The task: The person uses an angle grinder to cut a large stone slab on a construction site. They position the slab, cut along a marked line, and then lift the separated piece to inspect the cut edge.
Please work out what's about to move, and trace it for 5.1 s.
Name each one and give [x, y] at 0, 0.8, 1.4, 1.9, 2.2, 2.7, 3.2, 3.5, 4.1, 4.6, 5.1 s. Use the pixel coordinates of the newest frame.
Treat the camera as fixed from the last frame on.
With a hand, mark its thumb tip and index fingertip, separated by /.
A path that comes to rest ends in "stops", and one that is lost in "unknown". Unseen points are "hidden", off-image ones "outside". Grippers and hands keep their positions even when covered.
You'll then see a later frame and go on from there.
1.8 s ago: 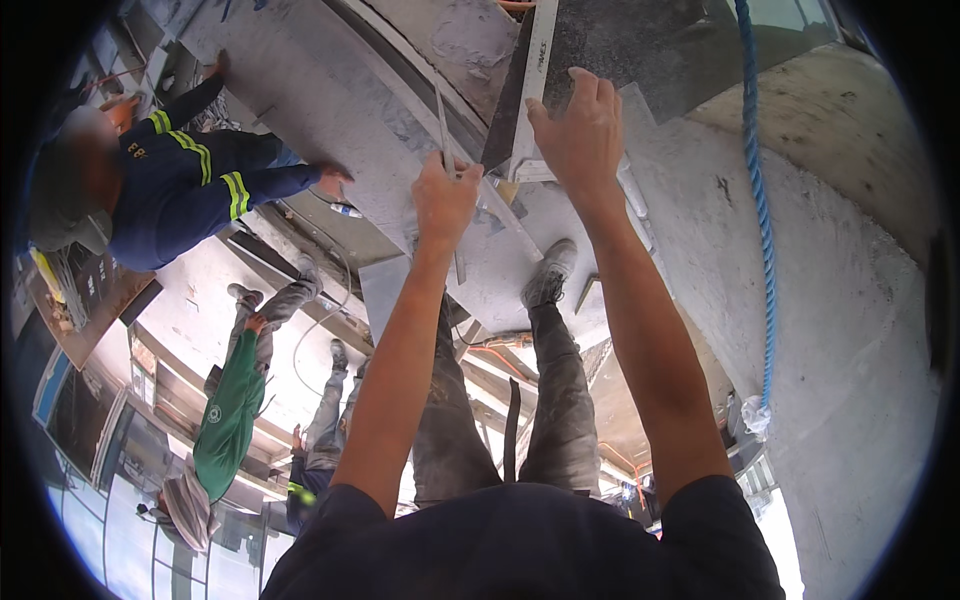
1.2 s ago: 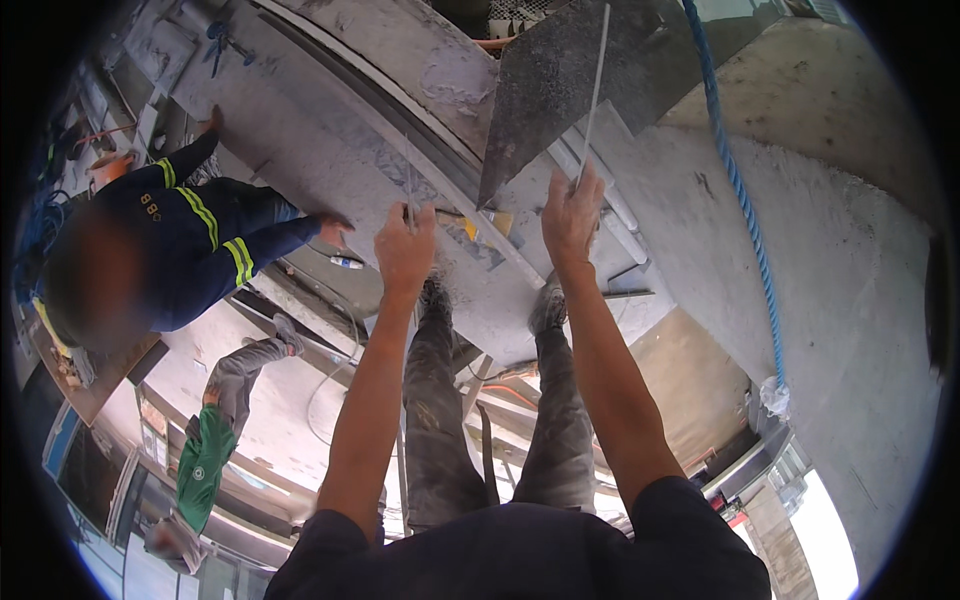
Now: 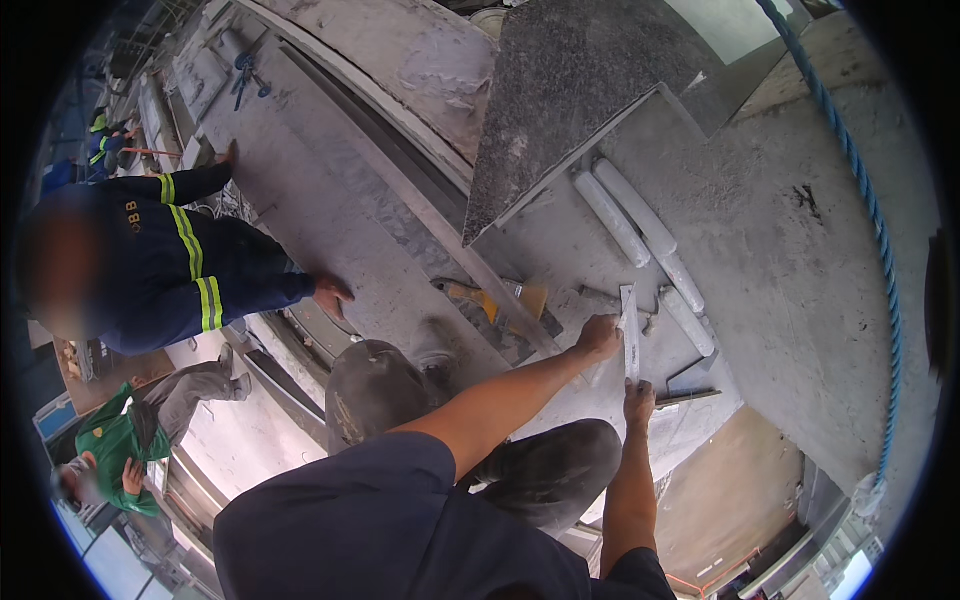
orange angle grinder: hidden hidden hidden hidden hidden hidden hidden [232, 439] [190, 329] [116, 309] [155, 197]
thin pale strip: [602, 364] [604, 320] stops
left hand: [620, 334]/[617, 331] [429, 384]/[429, 372] [400, 323]/[397, 303] [449, 207]/[456, 215] [455, 204]/[457, 216] [446, 215]/[451, 209] [230, 432]/[221, 416] [227, 486]/[211, 485] [216, 349]/[171, 325] [169, 285]/[146, 248] [129, 153]/[219, 87]
right hand: [626, 380]/[639, 382] [648, 242]/[647, 210] [548, 65]/[534, 24] [644, 381]/[629, 374] [602, 394]/[599, 399] [512, 335]/[521, 330] [404, 347]/[426, 344] [383, 334]/[386, 325] [389, 322]/[399, 317] [342, 358]/[337, 297] [271, 355]/[295, 221]

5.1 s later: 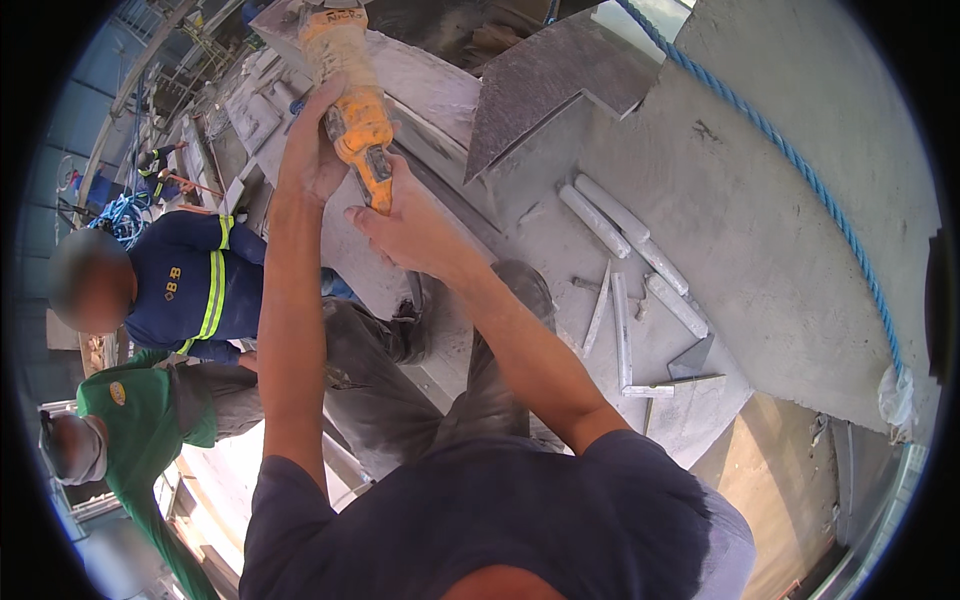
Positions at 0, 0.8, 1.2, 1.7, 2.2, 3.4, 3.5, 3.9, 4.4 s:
orange angle grinder: [351, 93] [423, 101] [429, 77] [435, 80] [444, 77] [444, 80] [446, 78] [418, 83] [372, 121]
left hand: [339, 77]/[365, 76] [430, 81]/[449, 97] [445, 61]/[457, 79] [445, 63]/[459, 96] [454, 65]/[467, 95] [458, 69]/[468, 95] [458, 68]/[466, 94] [427, 71]/[443, 97] [372, 117]/[402, 127]
right hand: [355, 214]/[383, 154] [406, 199]/[442, 187] [396, 173]/[434, 167] [402, 178]/[440, 161] [405, 166]/[442, 153] [409, 162]/[444, 153] [410, 164]/[446, 153] [391, 184]/[435, 161] [359, 247]/[404, 211]

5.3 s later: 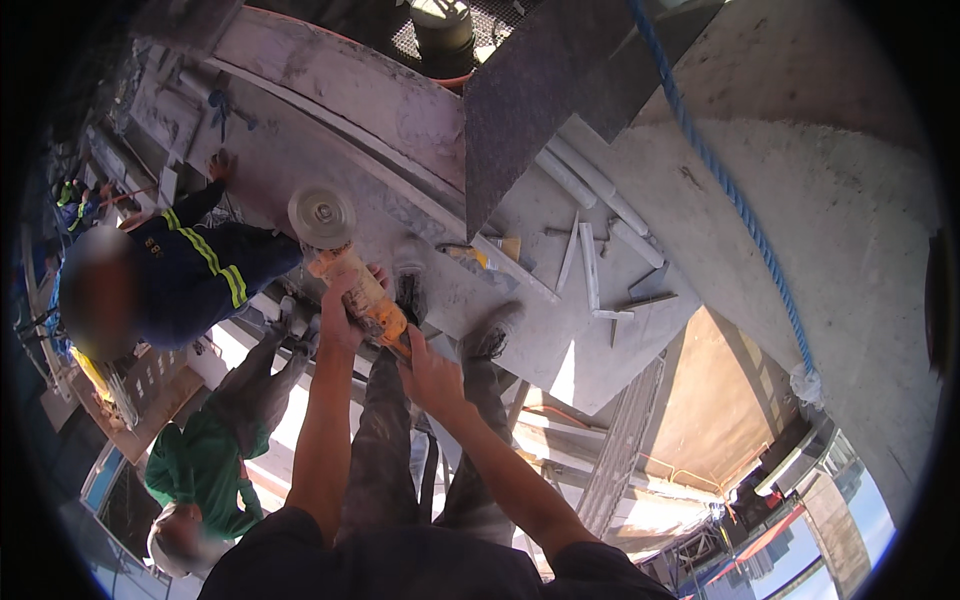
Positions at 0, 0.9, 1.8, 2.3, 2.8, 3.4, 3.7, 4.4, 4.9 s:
orange angle grinder: [357, 288] [364, 298] [386, 316] [394, 317] [400, 332] [409, 327] [403, 323] [391, 231] [429, 160]
left hand: [349, 272]/[359, 260] [353, 286]/[364, 268] [399, 313]/[385, 301] [401, 307]/[392, 300] [400, 310]/[398, 307] [409, 309]/[402, 304] [408, 309]/[397, 302] [392, 196]/[391, 192] [420, 115]/[427, 118]
right hand: [400, 365]/[413, 325] [396, 370]/[410, 336] [424, 385]/[433, 369] [468, 390]/[470, 381] [487, 413]/[491, 404] [491, 397]/[487, 392] [470, 391]/[471, 383] [398, 324]/[428, 275] [408, 256]/[442, 228]

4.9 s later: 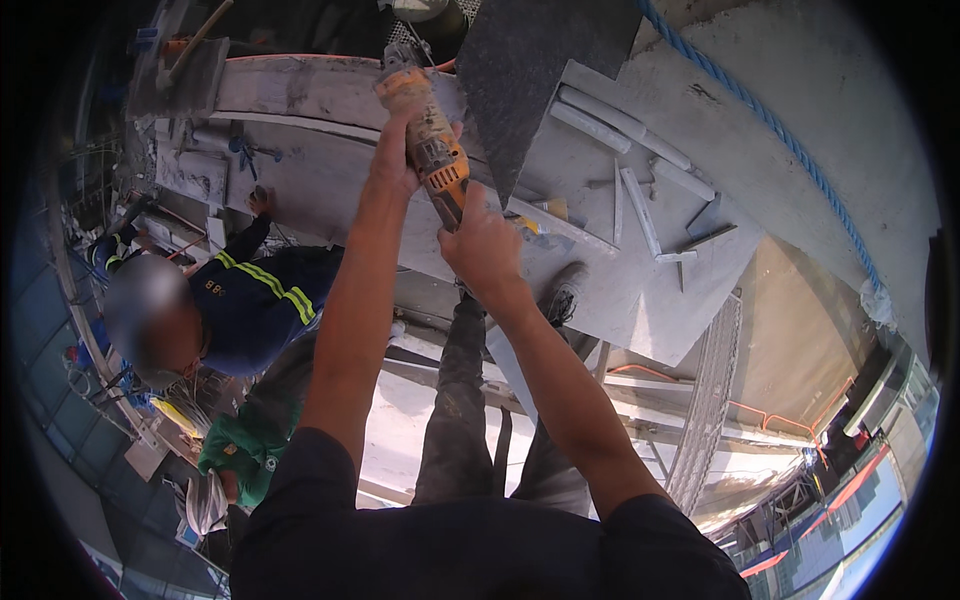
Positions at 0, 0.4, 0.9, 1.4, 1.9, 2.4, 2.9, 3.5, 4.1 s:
orange angle grinder: [426, 135] [422, 151] [381, 238] [377, 218] [379, 207] [376, 208] [380, 220] stops
left hand: [420, 101]/[431, 102] [405, 115]/[429, 113] [424, 232]/[410, 239] [396, 210]/[388, 221] [379, 195]/[379, 205] [381, 194]/[373, 213] [393, 213]/[383, 227] [489, 168]/[498, 178] [501, 170]/[507, 186]
right hand: [447, 232]/[473, 199] [449, 247]/[469, 214] [455, 303]/[456, 263] [500, 304]/[498, 283] [491, 279]/[490, 274] [508, 224]/[510, 220] [614, 96]/[596, 100] [607, 48]/[592, 54] [612, 47]/[601, 49]

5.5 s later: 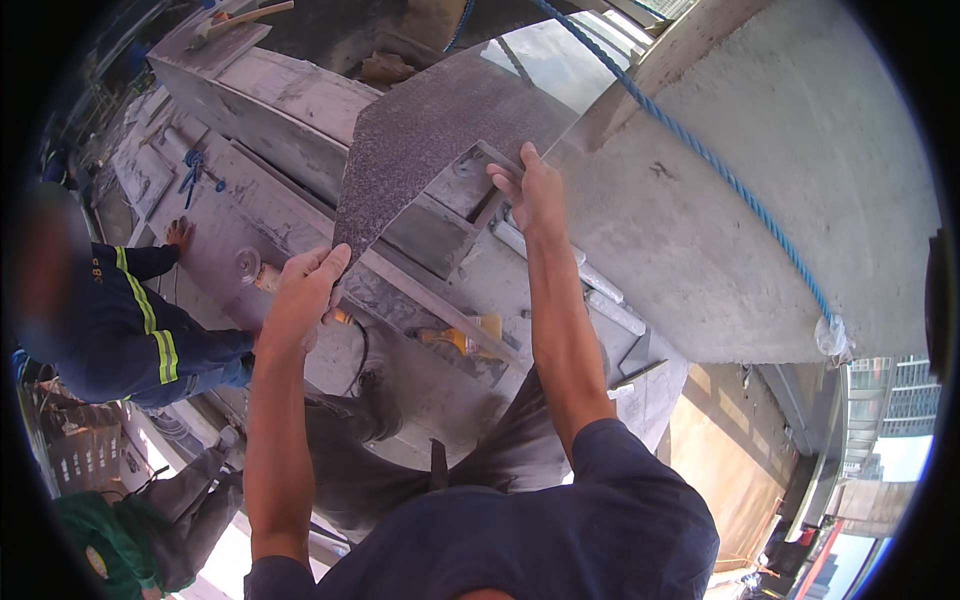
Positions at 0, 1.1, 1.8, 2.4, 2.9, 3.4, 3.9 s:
dark notched granite slab: [473, 112] [407, 139] [410, 147] [413, 156] [416, 149] [404, 157] [404, 157]
left hand: [345, 244]/[348, 268] [226, 309]/[236, 325] [224, 311]/[243, 337] [229, 313]/[252, 348] [221, 323]/[226, 333] [199, 353]/[201, 351] [187, 350]/[188, 341]
right hand: [529, 144]/[509, 154] [411, 203]/[414, 223] [409, 216]/[408, 228] [415, 226]/[408, 232] [432, 270]/[429, 267] [867, 276]/[875, 255] [546, 296]/[542, 304]

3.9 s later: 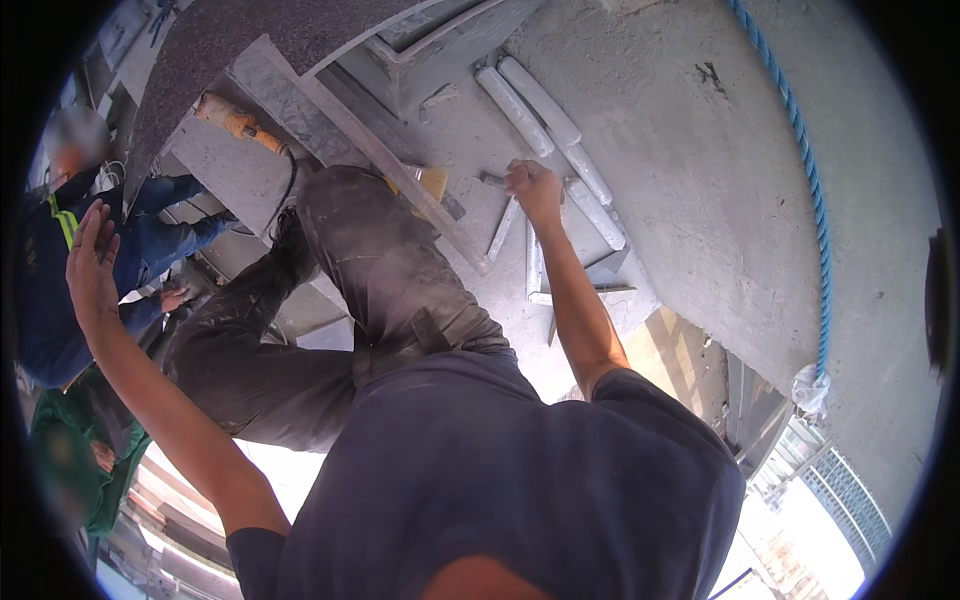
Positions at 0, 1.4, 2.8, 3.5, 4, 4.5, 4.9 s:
orange angle grinder: [228, 117] [228, 117] [179, 130] [93, 160] hidden [112, 179] [121, 165]
dark notched granite slab: [247, 22] [247, 22] [247, 22] [247, 22] [247, 22] outside outside
left hand: [95, 211]/[102, 196] [84, 208]/[90, 199] [135, 196]/[148, 206] [135, 198]/[146, 198] [73, 150]/[104, 136] [125, 196]/[149, 171] [133, 188]/[146, 170]
right hand: [519, 164]/[514, 171] [396, 129]/[387, 116] [211, 217]/[227, 196] [125, 290]/[155, 257] [71, 260]/[115, 256] [197, 128]/[202, 185] [202, 137]/[203, 191]

